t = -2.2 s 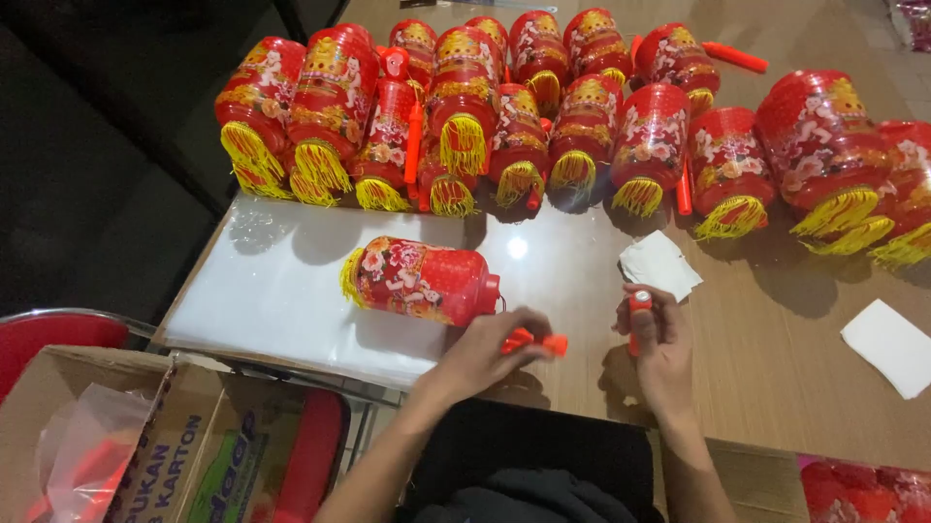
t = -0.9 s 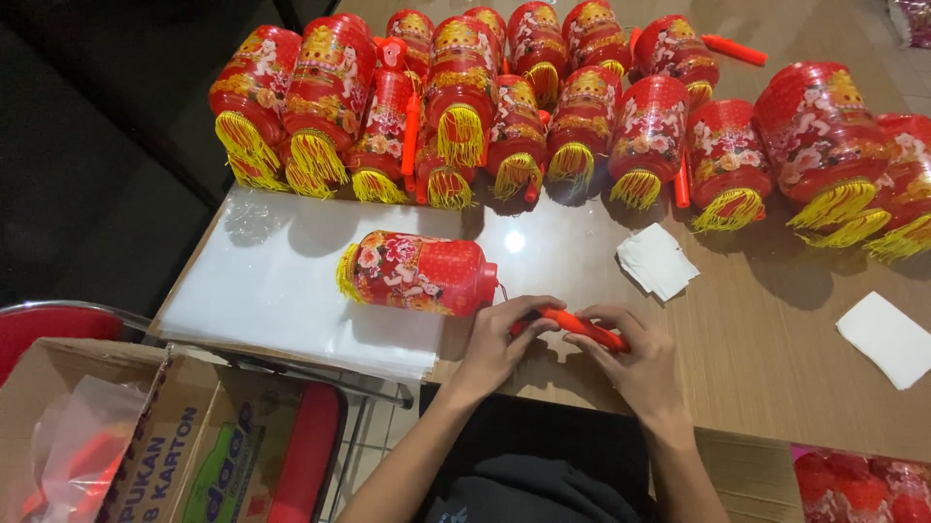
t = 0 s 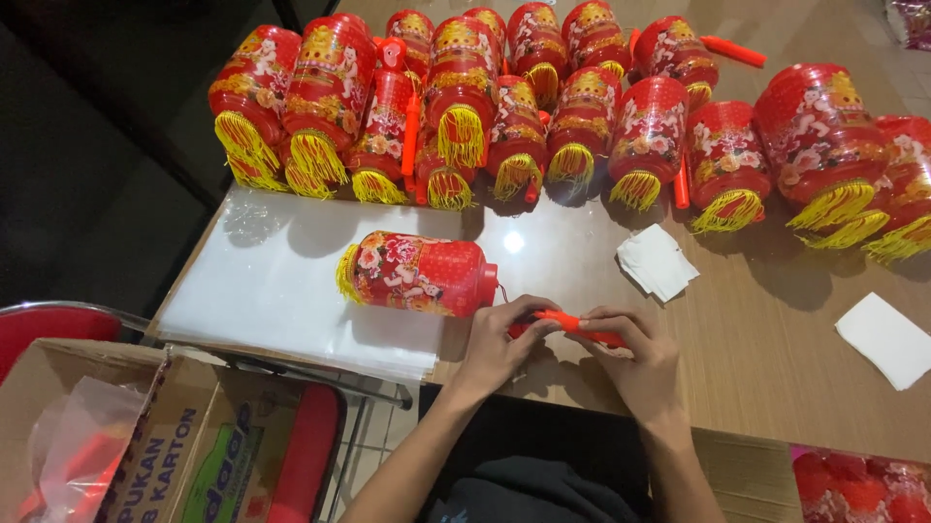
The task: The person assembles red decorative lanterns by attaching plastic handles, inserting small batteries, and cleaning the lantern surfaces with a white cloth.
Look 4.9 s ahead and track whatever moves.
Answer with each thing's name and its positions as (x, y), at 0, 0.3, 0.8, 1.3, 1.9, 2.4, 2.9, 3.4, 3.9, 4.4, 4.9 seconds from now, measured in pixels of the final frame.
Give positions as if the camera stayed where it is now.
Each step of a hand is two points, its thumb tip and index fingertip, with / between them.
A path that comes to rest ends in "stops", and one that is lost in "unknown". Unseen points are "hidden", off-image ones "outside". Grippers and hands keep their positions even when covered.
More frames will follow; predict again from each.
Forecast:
right hand: (574, 333)/(580, 324) (573, 336)/(581, 317) (571, 328)/(579, 316) (573, 334)/(587, 315) (577, 337)/(578, 312) (578, 330)/(586, 303) (573, 333)/(588, 307) (579, 331)/(593, 313) (576, 329)/(590, 316) (599, 311)/(585, 329) (573, 328)/(587, 298)

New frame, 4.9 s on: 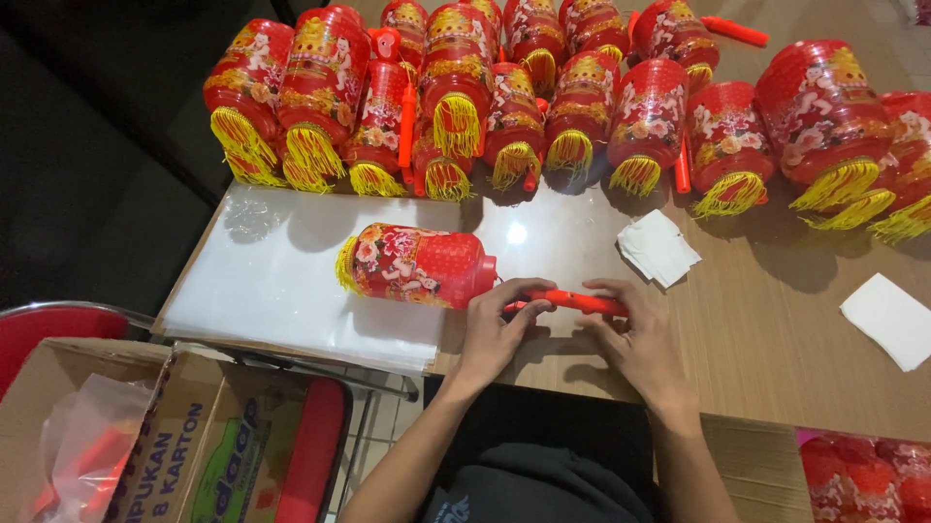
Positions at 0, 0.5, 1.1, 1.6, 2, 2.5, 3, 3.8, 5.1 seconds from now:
red lantern with yellow tassel: (419, 266) (419, 266) (419, 266) (419, 266) (419, 266) (488, 238) (536, 289) (543, 272) (523, 297)
red plastic handle tube: (594, 304) (588, 309) (601, 317) (588, 323) (605, 334) (636, 300) (611, 285) stops
left hand: (554, 303)/(559, 283) (550, 302)/(552, 284) (562, 320)/(575, 295) (563, 330)/(566, 318) (559, 358)/(582, 259) (488, 281)/(455, 176) (507, 265)/(521, 245) (637, 265)/(608, 243) (634, 247)/(630, 274)
right hand: (572, 316)/(585, 285) (574, 322)/(583, 307) (583, 323)/(588, 311) (603, 312)/(584, 329) (589, 347)/(582, 335) (645, 297)/(619, 275) (628, 284)/(589, 291) (617, 282)/(576, 304) (606, 277)/(585, 299)

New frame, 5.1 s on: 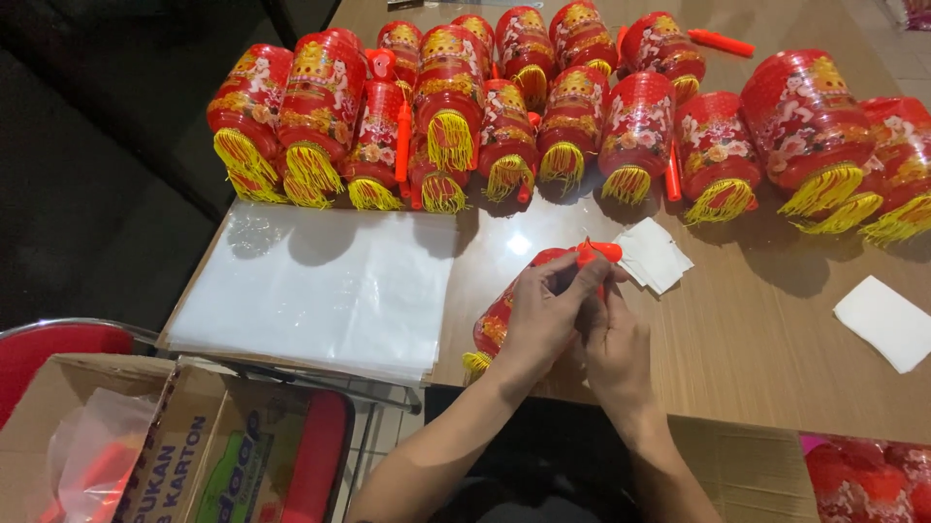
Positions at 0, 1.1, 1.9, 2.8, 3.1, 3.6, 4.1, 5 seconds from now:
red lantern with yellow tassel: (515, 305) (548, 323) (537, 279) (535, 290) stops
red plastic handle tube: (598, 286) (629, 279) (621, 288) (599, 290) stops
left hand: (618, 254)/(617, 280) (578, 254)/(576, 280) (510, 268)/(515, 250) (497, 285)/(513, 259) stops
right hand: (595, 284)/(577, 307) (632, 279)/(607, 296) (650, 277)/(606, 288) (599, 295)/(574, 304) (599, 296)/(577, 311) (600, 297)/(578, 316) stops

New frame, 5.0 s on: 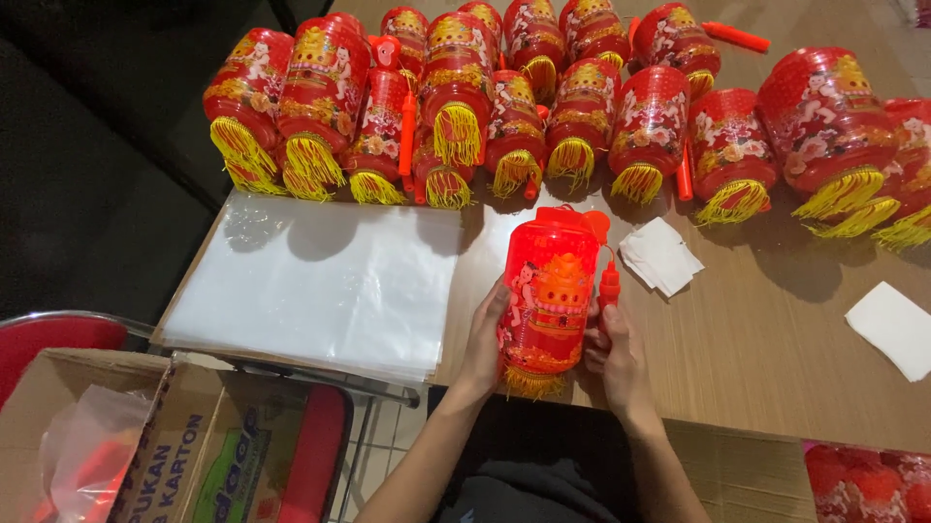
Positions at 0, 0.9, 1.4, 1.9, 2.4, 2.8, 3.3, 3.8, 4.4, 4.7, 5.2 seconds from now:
red lantern with yellow tassel: (547, 295) (546, 294) (545, 295) (542, 292) (538, 289) (538, 290) (527, 281) (464, 259) (455, 238) stops
red plastic handle tube: (608, 295) (608, 295) (606, 296) (611, 296) (609, 297) (609, 296) (617, 298) (629, 308) (585, 312) (599, 315) (603, 321)
left hand: (509, 288)/(524, 264) (497, 285)/(521, 262) (495, 286)/(519, 263) (491, 281)/(519, 265) (489, 277)/(526, 283) (489, 274)/(524, 278) (504, 282)/(491, 230) (484, 313)/(500, 235) (570, 323)/(549, 302) (572, 330)/(550, 312) (569, 332)/(552, 313)
right hand: (609, 305)/(587, 322) (609, 308)/(587, 321) (609, 306)/(586, 324) (612, 304)/(586, 317) (610, 303)/(586, 318) (615, 302)/(589, 324) (606, 309)/(595, 288) (618, 318)/(607, 292) (587, 324)/(576, 301) (588, 326)/(578, 296) (591, 333)/(597, 304)

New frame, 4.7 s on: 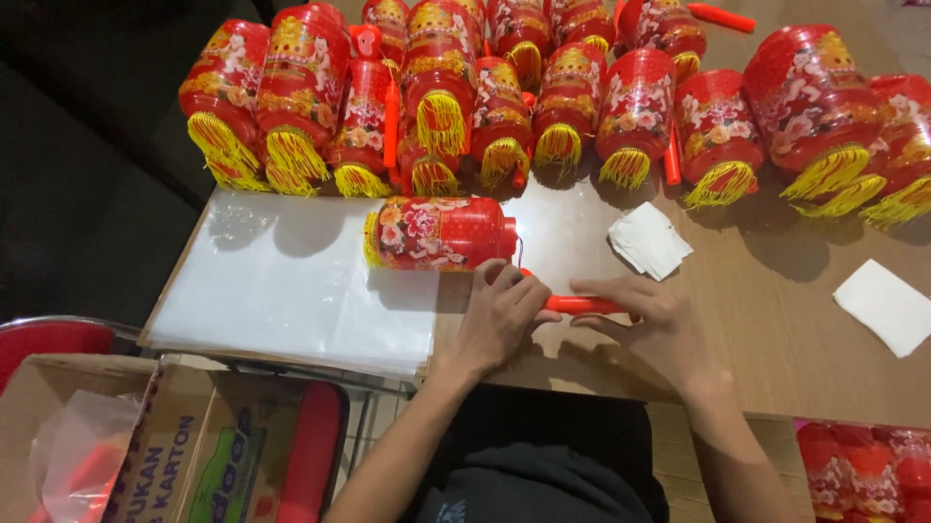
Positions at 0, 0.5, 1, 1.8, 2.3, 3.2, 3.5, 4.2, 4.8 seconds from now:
red plastic handle tube: (589, 305) (593, 311) (599, 310) (596, 309) (589, 311) (605, 301) (584, 300) (536, 289) (545, 299)
left hand: (563, 321)/(540, 304) (560, 324)/(542, 305) (556, 321)/(540, 305) (555, 321)/(542, 306) (557, 322)/(543, 308) (560, 324)/(550, 304) (565, 318)/(565, 286) (516, 290)/(513, 271) (530, 300)/(526, 287)
right hand: (578, 317)/(567, 287) (581, 324)/(587, 295) (582, 324)/(600, 294) (589, 317)/(591, 302) (592, 317)/(589, 301) (598, 321)/(627, 268) (591, 307)/(618, 289) (613, 283)/(611, 284) (635, 281)/(626, 246)

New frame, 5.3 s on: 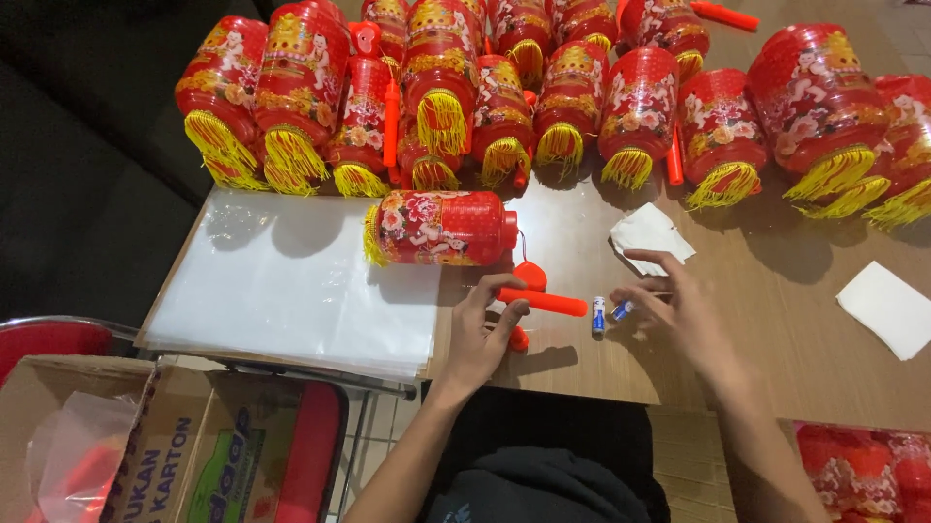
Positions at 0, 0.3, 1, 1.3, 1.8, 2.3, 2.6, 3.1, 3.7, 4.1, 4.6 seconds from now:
red plastic handle tube: (543, 301) (544, 301) (595, 318) (630, 289) (605, 315) (601, 316) (596, 315) (596, 323) (595, 309) (591, 309) (588, 318)
left hand: (526, 300)/(523, 286) (527, 301)/(523, 286) (566, 367)/(573, 319) (504, 347)/(520, 332) (547, 316)/(555, 292) (536, 312)/(547, 293) (536, 311)/(547, 293) (537, 314)/(550, 297) (529, 305)/(540, 287) (528, 303)/(537, 284) (540, 316)/(544, 297)
right hand: (622, 294)/(624, 255) (609, 297)/(609, 269) (597, 326)/(590, 292) (629, 306)/(620, 265) (586, 322)/(590, 304) (591, 321)/(594, 307) (588, 324)/(590, 307) (595, 329)/(597, 319) (584, 324)/(618, 290) (591, 319)/(607, 298) (617, 304)/(617, 321)

